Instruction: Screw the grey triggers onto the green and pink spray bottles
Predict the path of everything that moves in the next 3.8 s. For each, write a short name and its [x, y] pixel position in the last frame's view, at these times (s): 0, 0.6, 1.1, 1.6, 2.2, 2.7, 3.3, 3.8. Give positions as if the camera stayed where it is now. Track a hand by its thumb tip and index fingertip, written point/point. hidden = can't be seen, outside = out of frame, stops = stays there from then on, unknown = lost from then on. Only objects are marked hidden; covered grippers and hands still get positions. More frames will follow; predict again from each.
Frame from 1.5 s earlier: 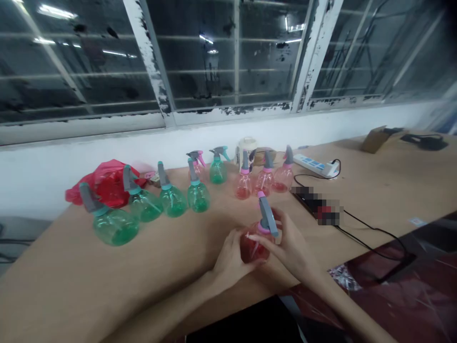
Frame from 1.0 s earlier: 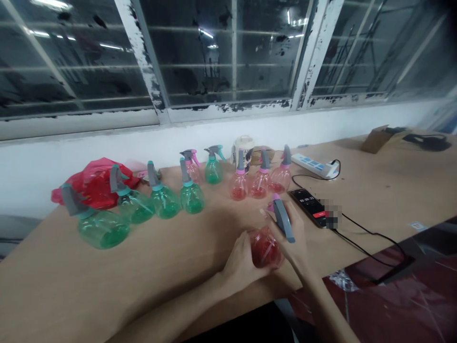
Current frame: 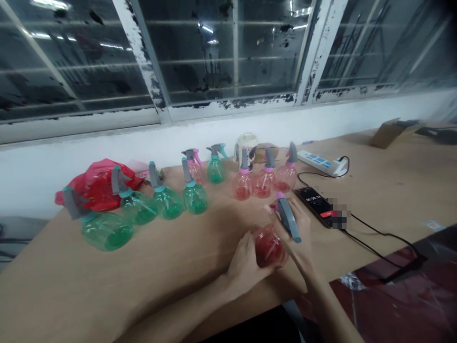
pink spray bottle with grey trigger: [272, 242] [272, 241] [271, 241] [271, 241] [271, 240] [260, 230] [225, 200] [221, 192]
left hand: [280, 265]/[265, 230] [278, 263]/[265, 230] [278, 264]/[264, 229] [278, 264]/[265, 229] [279, 265]/[264, 229] [264, 249]/[252, 222] [226, 214]/[212, 197] [225, 229]/[218, 210]
right hand: [270, 210]/[273, 213] [268, 210]/[271, 209] [266, 210]/[272, 212] [267, 212]/[271, 206] [268, 210]/[277, 217] [252, 204]/[261, 204] [221, 206]/[230, 189] [213, 195]/[226, 183]

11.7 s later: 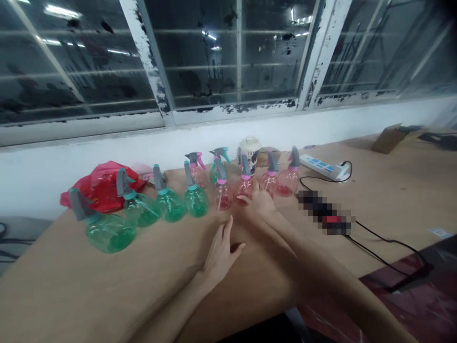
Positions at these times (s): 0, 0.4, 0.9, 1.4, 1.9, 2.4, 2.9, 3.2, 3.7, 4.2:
pink spray bottle with grey trigger: [269, 182] [269, 182] [267, 184] [266, 231] [241, 259] [239, 260] [241, 256] stops
left hand: [240, 242]/[234, 218] [239, 243]/[234, 217] [237, 240]/[234, 220] [249, 245]/[236, 219] [252, 236]/[248, 215] [248, 231]/[245, 226] [243, 229]/[247, 226] [249, 228]/[247, 223] [245, 228]/[246, 223] [250, 226]/[246, 226]
right hand: [239, 195]/[250, 179] [262, 195]/[264, 195] [263, 181]/[272, 174] [260, 234]/[270, 226] [226, 283]/[244, 237] [224, 286]/[240, 241] [226, 279]/[242, 239] [226, 281]/[241, 243] [226, 278]/[242, 236] [225, 279]/[243, 235]

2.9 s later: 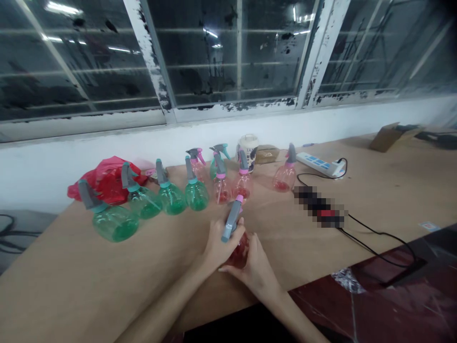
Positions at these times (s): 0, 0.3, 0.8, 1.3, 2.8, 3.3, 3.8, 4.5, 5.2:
pink spray bottle with grey trigger: [237, 245] [237, 245] [236, 245] [236, 244] [274, 220] [271, 189] [263, 178] stops
pink spray bottle with grey trigger: [286, 174] [286, 174] [286, 174] [286, 174] [286, 174] [286, 174] [286, 174] [285, 176] [257, 243]
left hand: [240, 220]/[244, 217] [246, 219]/[244, 215] [241, 219]/[243, 214] [246, 217]/[243, 218] [284, 199]/[274, 187] [275, 202]/[262, 183] [271, 225]/[270, 214] [275, 239]/[279, 229] [271, 237]/[256, 202]
right hand: [223, 268]/[239, 231] [223, 269]/[239, 235] [223, 266]/[239, 228] [222, 267]/[240, 226] [260, 234]/[272, 211] unknown

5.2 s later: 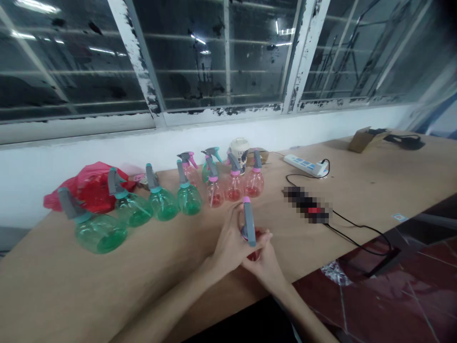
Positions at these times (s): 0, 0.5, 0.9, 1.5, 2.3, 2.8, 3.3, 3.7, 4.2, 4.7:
pink spray bottle with grey trigger: [252, 243] [220, 251] [205, 237] [207, 235] stops
left hand: [265, 236]/[249, 203] [233, 220]/[231, 214] [216, 210]/[217, 211] [215, 207]/[210, 207] [216, 208]/[212, 206] [215, 207]/[212, 209] [216, 209]/[213, 208] [214, 209]/[211, 211] stops
right hand: [235, 254]/[246, 234] [210, 274]/[223, 224] [205, 266]/[203, 222] [206, 262]/[205, 219] [209, 258]/[210, 222] [208, 262]/[210, 225] stops

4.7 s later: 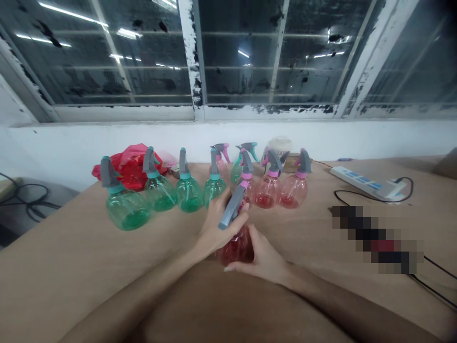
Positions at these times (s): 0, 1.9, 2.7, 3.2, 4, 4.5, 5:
pink spray bottle with grey trigger: [236, 239] [324, 192] stops
green spray bottle with grey trigger: [126, 207] [125, 206] [246, 239] [248, 244] [225, 246] stops
left hand: [246, 206]/[241, 207] [141, 210]/[102, 192] [268, 265]/[237, 228] [256, 271]/[237, 232] [248, 215]/[234, 194] [240, 212]/[234, 211] [232, 218]/[235, 203]
right hand: [228, 270]/[232, 223] [332, 213]/[353, 192] [242, 243]/[253, 197] [238, 225]/[240, 205] [212, 286]/[220, 219] [216, 282]/[222, 221] [216, 278]/[223, 222]

